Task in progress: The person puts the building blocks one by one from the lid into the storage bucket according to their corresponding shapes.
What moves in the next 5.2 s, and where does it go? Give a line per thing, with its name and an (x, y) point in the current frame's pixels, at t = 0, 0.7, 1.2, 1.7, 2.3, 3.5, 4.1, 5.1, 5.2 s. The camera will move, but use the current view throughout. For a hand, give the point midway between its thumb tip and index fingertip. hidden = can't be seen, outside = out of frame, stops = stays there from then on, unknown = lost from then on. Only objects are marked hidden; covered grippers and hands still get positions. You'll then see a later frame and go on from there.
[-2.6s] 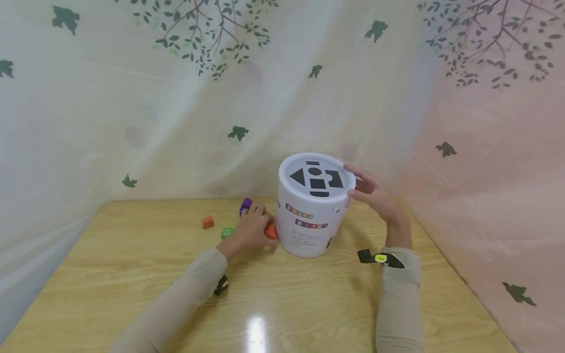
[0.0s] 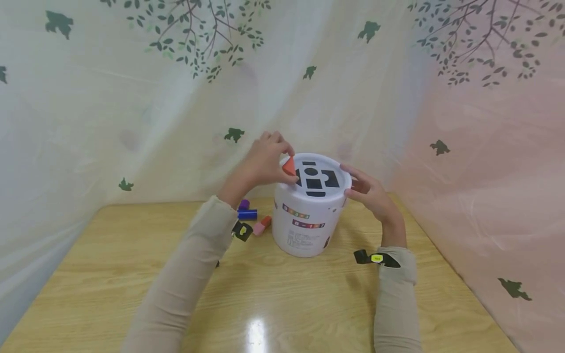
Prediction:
pink flat block: (259, 228) (259, 228) (259, 228) (259, 228) (259, 228) (259, 228) (257, 228) (254, 224) (254, 217)
left hand: (295, 168) (300, 173) (301, 175) (300, 173) (286, 172) (259, 226) (259, 232) (257, 227) (255, 221)

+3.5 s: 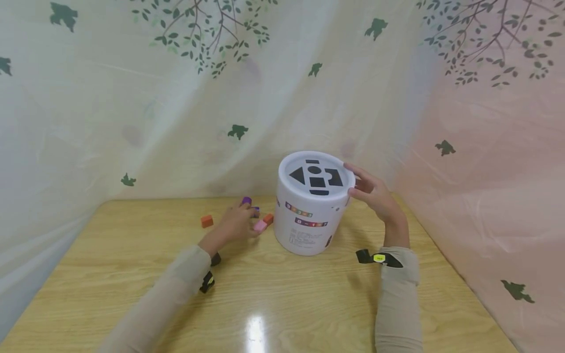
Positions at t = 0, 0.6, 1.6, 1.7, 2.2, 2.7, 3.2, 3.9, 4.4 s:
pink flat block: (260, 226) (260, 226) (257, 222) (257, 215) (267, 170) (311, 179) (319, 190) hidden hidden
left hand: (261, 224) (261, 229) (259, 225) (258, 219) (268, 175) (309, 183) (317, 192) (314, 191) (304, 183)

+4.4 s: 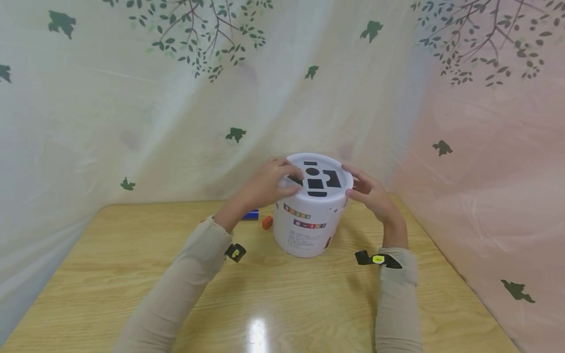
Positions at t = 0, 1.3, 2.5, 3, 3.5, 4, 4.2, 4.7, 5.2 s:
orange square tile block: (267, 223) (267, 223) (267, 221) (266, 223) (257, 210) (258, 179) (266, 167) (291, 156) (307, 156)
left hand: (302, 185) (271, 211) (267, 222) (264, 224) (254, 211) (252, 180) (260, 167) (286, 155) (303, 154)

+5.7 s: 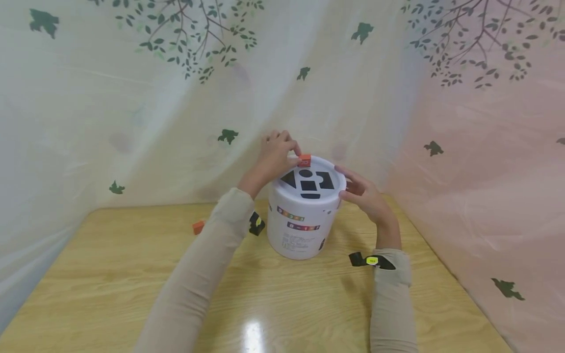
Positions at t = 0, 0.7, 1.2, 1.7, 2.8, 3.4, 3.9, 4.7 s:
left hand: (301, 158) (301, 158) (301, 155) (287, 158) (252, 201) (249, 214) (249, 218) (249, 225)

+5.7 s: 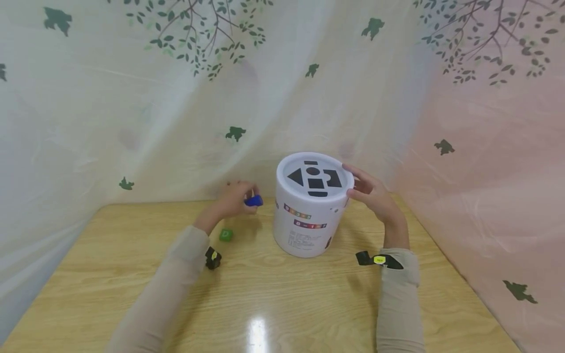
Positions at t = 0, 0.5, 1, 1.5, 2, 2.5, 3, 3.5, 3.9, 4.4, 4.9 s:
blue cylinder block: (253, 201) (258, 172) (284, 149) (305, 153) (315, 159) (316, 162) hidden hidden hidden hidden hidden
left hand: (258, 204) (263, 173) (286, 149) (308, 154) (317, 157) (317, 159) (311, 158) (295, 156) (274, 160) (260, 179) (253, 198)

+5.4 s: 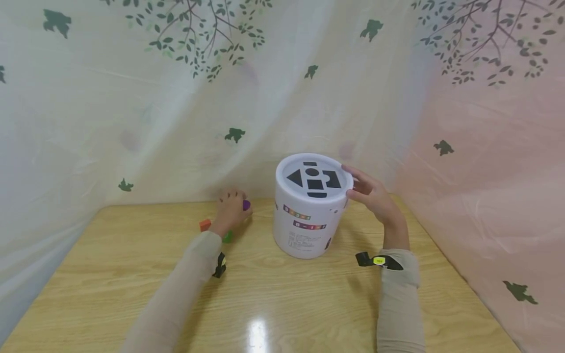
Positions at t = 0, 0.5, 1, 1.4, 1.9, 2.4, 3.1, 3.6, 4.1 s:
purple block: (245, 205) (246, 205) (249, 208) (253, 212) (255, 214) (253, 216) (251, 213) (254, 194) (262, 171)
left hand: (249, 203) (248, 205) (252, 207) (257, 214) (258, 218) (256, 221) (255, 221) (261, 199) (267, 174)

